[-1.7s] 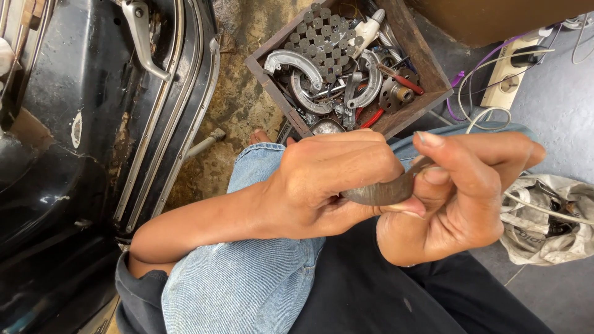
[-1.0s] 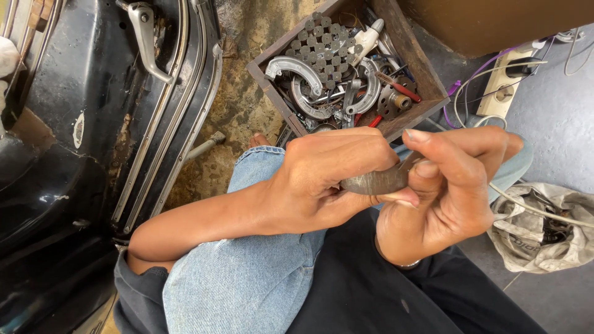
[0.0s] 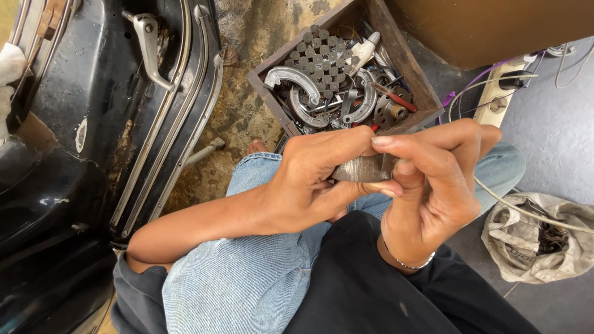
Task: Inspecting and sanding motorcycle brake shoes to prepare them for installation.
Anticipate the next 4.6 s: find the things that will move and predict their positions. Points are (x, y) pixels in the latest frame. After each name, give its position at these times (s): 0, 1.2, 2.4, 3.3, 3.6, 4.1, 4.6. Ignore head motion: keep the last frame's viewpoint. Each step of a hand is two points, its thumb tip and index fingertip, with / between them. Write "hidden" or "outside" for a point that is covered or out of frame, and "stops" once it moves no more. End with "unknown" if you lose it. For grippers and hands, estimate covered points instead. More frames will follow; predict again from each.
curved brown brake shoe lining: (360, 169) (365, 175) (367, 180) (363, 184) (367, 183) (365, 179) (357, 177)
thin flat metal blade: (388, 162) (392, 154) (398, 154) (397, 160) (398, 159) (396, 160) (388, 159)
left hand: (386, 190)/(387, 172) (391, 188)/(376, 179) (392, 193)/(372, 182) (391, 196)/(375, 189) (396, 190)/(373, 182) (395, 191)/(370, 180) (394, 185)/(366, 174)
right hand: (397, 155)/(377, 142) (392, 156)/(388, 136) (407, 161)/(403, 140) (411, 163)/(403, 142) (416, 157)/(400, 139) (407, 162)/(398, 144) (397, 159)/(386, 146)

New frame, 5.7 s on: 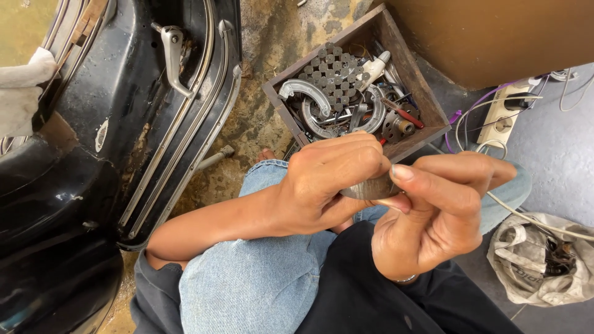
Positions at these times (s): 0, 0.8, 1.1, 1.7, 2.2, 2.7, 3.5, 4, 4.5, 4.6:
curved brown brake shoe lining: (371, 189) (374, 196) (374, 193) (378, 197) (372, 193) (382, 200) (372, 185) (375, 190) (380, 195) (379, 193)
left hand: (404, 201)/(387, 188) (399, 208)/(383, 195) (391, 199)/(384, 189) (407, 215)/(388, 195) (397, 201)/(392, 186) (412, 223)/(391, 201) (405, 205)/(383, 195) (405, 212)/(384, 196) stops
right hand: (413, 177)/(397, 174) (405, 184)/(397, 177) (407, 183)/(397, 180) (404, 182)/(400, 175) (405, 187)/(398, 188) (414, 181)/(409, 170) (408, 173)/(400, 169) (405, 180)/(400, 174) (410, 179)/(404, 172) (410, 182)/(405, 166)

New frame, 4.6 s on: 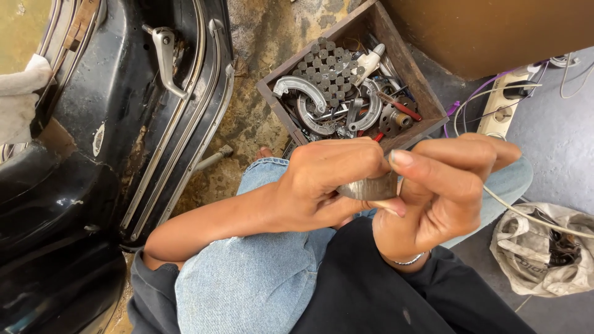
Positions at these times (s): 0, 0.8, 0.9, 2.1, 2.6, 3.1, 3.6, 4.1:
thin flat metal blade: hidden (390, 180) (393, 182) (398, 164) (398, 170) (394, 171) (387, 166) (388, 171)
left hand: (399, 209)/(378, 190) (384, 226)/(366, 203) (385, 226)/(369, 203) (394, 215)/(378, 183) (392, 212)/(381, 188) (387, 206)/(376, 190) (381, 196)/(376, 194) (379, 196)/(372, 186)
right hand: (401, 176)/(395, 159) (393, 182)/(396, 174) (390, 188)/(399, 174) (407, 161)/(399, 150) (409, 167)/(421, 163) (407, 160)/(409, 163) (402, 163)/(404, 164) (405, 165)/(398, 169)

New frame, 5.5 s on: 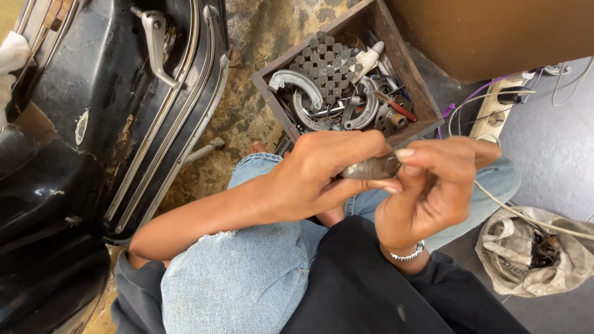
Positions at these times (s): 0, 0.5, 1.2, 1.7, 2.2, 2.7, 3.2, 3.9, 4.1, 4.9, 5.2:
curved brown brake shoe lining: (369, 169) (407, 158) (429, 183) (421, 184) (408, 170) (391, 178) (390, 165) (410, 155) (409, 154) (413, 166) (393, 185)
thin flat metal blade: (394, 160) (452, 145) (459, 175) (448, 168) (440, 154) (455, 165) (426, 180) (420, 184) (419, 181) (429, 188) (415, 194)
left hand: (387, 191)/(379, 179) (393, 205)/(418, 145) (388, 209)/(428, 158) (382, 208)/(423, 159) (394, 211)/(380, 204) (395, 219)/(385, 196) (400, 195)/(407, 166) (395, 179)/(408, 128) (397, 175)/(419, 128) (400, 182)/(421, 142) (389, 163)/(425, 164)
right hand: (412, 158)/(404, 159) (468, 142)/(471, 134) (472, 172)/(466, 155) (457, 168)/(445, 146) (452, 156)/(436, 140) (452, 179)/(462, 147) (409, 199)/(433, 169) (393, 196)/(435, 175) (393, 192)/(432, 173) (412, 202)/(436, 178) (391, 206)/(427, 176)

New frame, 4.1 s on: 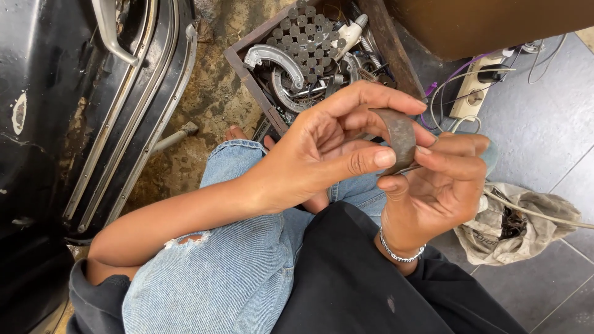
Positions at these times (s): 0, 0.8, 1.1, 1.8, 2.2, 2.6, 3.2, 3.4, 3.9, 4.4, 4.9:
curved brown brake shoe lining: (399, 139) (404, 154) (381, 174) (368, 173) (350, 177) (372, 162) (378, 155) (364, 162) (363, 173) (369, 152) (365, 143)
thin flat metal blade: (409, 169) (420, 176) (405, 183) (379, 181) (366, 179) (407, 140) (422, 135) (410, 155) (404, 163) (401, 143) (402, 132)
left hand: (387, 163)/(411, 110) (390, 172)/(413, 125) (380, 152)/(417, 150) (358, 137)/(397, 152) (341, 97)/(378, 156) (338, 100)/(386, 145) (385, 187)/(399, 150) (381, 193)/(394, 156) (379, 196)/(381, 164) (379, 158)/(402, 128) (386, 183)/(405, 130)
right hand: (382, 181)/(422, 160) (403, 193)/(426, 164) (380, 196)/(417, 163) (362, 193)/(385, 171) (356, 206)/(361, 170) (409, 146)/(406, 131) (427, 148)/(434, 120) (418, 160)/(434, 138) (408, 167)/(429, 155) (402, 145)/(423, 142) (402, 135)/(420, 134)

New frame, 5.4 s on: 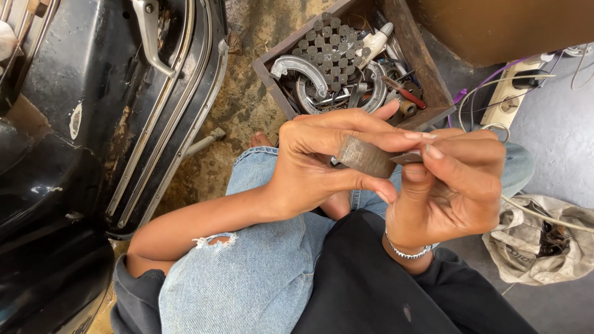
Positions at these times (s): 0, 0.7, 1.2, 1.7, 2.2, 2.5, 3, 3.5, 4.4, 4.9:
curved brown brake shoe lining: (365, 157) (363, 165) (363, 170) (362, 159) (359, 161) (360, 160) (367, 163) (362, 160) (382, 160) (375, 171)
thin flat metal blade: (408, 157) (394, 176) (402, 172) (390, 163) (378, 168) (376, 171) (392, 160) (379, 168) (408, 158) (399, 183)
left hand: (385, 198)/(390, 177) (380, 193)/(391, 177) (387, 200)/(403, 166) (382, 188)/(389, 177) (379, 185)/(394, 162) (380, 185)/(393, 168) (383, 186)/(392, 166) (380, 184)/(392, 163) (385, 199)/(406, 165) (384, 180)/(411, 161)
right hand: (410, 160)/(429, 158) (401, 170)/(410, 172) (404, 168)/(418, 165) (399, 159)/(404, 160) (392, 162)/(395, 163) (389, 163)/(393, 164) (394, 158)/(404, 148) (376, 167)/(394, 161) (422, 158)/(425, 150) (417, 175)/(415, 169)

